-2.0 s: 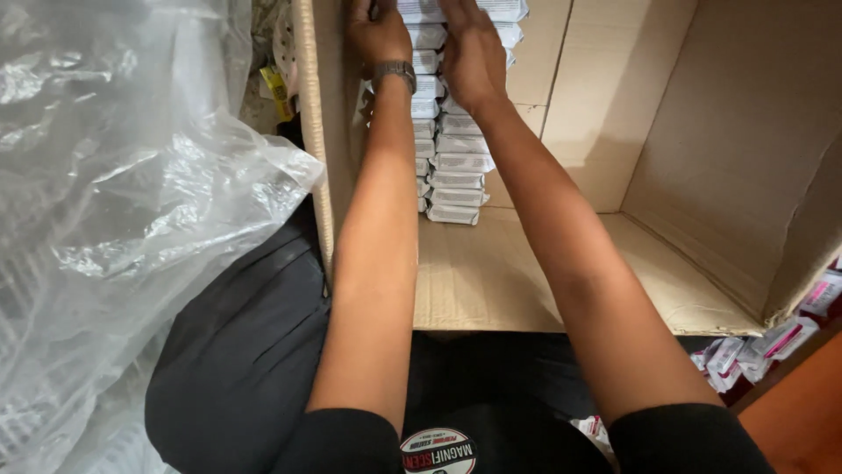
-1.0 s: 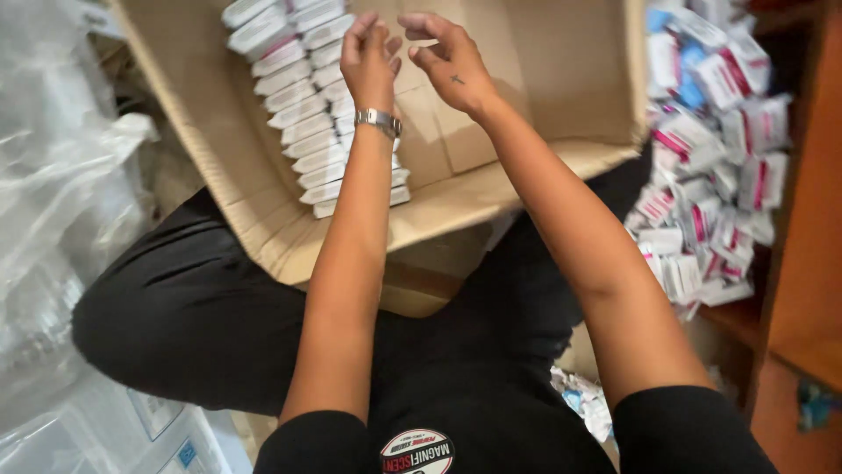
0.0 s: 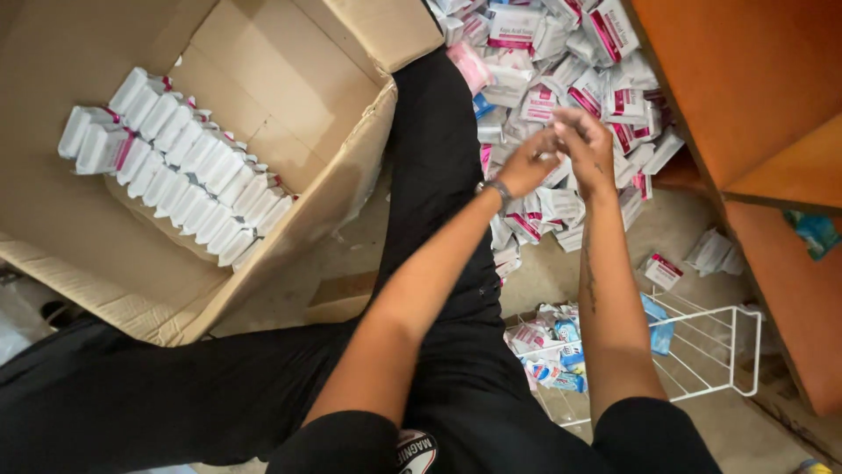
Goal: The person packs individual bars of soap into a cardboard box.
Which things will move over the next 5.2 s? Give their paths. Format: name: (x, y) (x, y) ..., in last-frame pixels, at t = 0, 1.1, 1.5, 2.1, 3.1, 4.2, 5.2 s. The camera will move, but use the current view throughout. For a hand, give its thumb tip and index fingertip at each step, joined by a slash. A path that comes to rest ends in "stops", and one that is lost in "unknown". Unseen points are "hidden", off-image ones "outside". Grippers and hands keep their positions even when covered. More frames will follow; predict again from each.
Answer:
white and pink wrapped soap bar: hidden (560, 150) (560, 157) (546, 109) (248, 72) (181, 116) (199, 130)
left hand: (560, 157)/(560, 131) (552, 169)/(542, 135) (566, 153)/(548, 145) (561, 112)/(533, 70) (144, 92)/(183, 87) (114, 127)/(110, 125) (147, 133)/(139, 129)
right hand: (557, 127)/(555, 112) (579, 150)/(582, 136) (586, 134)/(577, 113) (575, 124)/(562, 117) (202, 69)/(201, 72) (133, 106)/(134, 94) (151, 121)/(119, 108)

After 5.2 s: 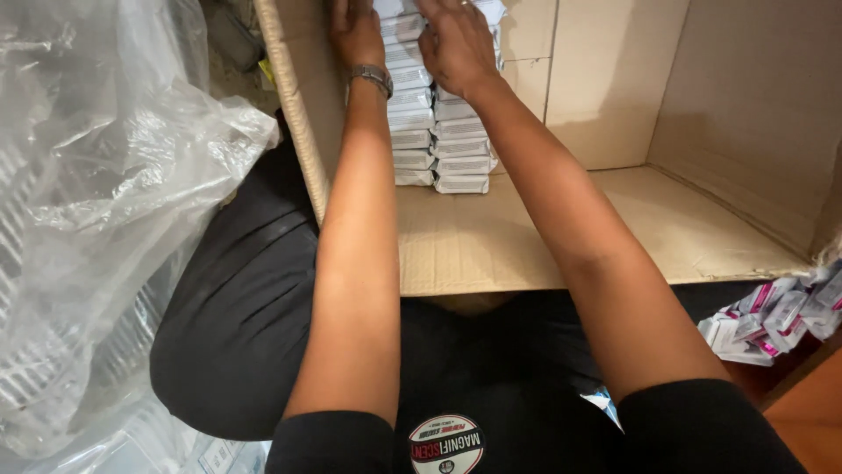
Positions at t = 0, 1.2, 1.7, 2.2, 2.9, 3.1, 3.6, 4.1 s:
white and pink wrapped soap bar: (399, 22) outside stops
white and pink wrapped soap bar: hidden hidden (767, 293) (778, 286) (793, 278) (800, 284) (804, 300) (827, 266)
left hand: outside outside (810, 260)/(823, 249) (770, 243)/(773, 229) (789, 259)/(785, 238) (800, 268)/(781, 258) (827, 275)/(805, 269) (827, 233)/(794, 205)
right hand: (431, 33)/outside outside (820, 272)/(838, 254) (732, 240)/(750, 231) (825, 290)/(798, 273) outside/(810, 276) (829, 297)/(800, 277) outside/(840, 241)

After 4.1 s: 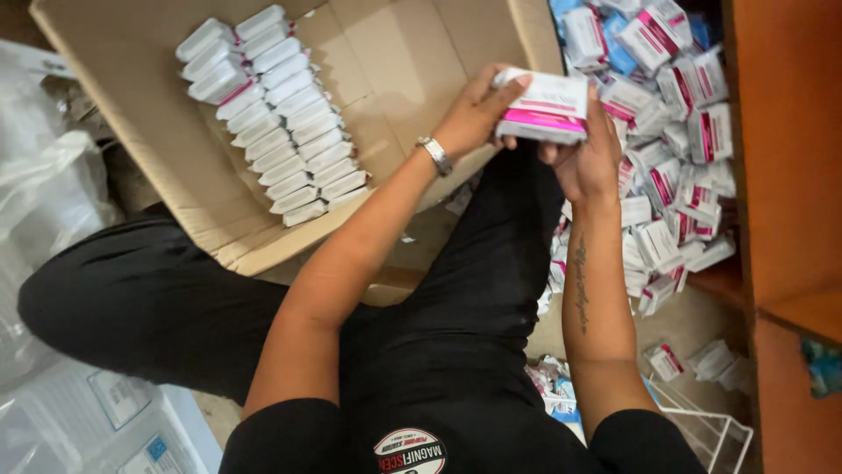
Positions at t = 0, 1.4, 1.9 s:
white and pink wrapped soap bar: (543, 105) (267, 28) (264, 31)
left hand: (522, 81)/(524, 82) (255, 42)/(245, 36) (267, 49)/(242, 44)
right hand: (599, 94)/(560, 93) (284, 29)/(280, 1) (294, 57)/(281, 11)

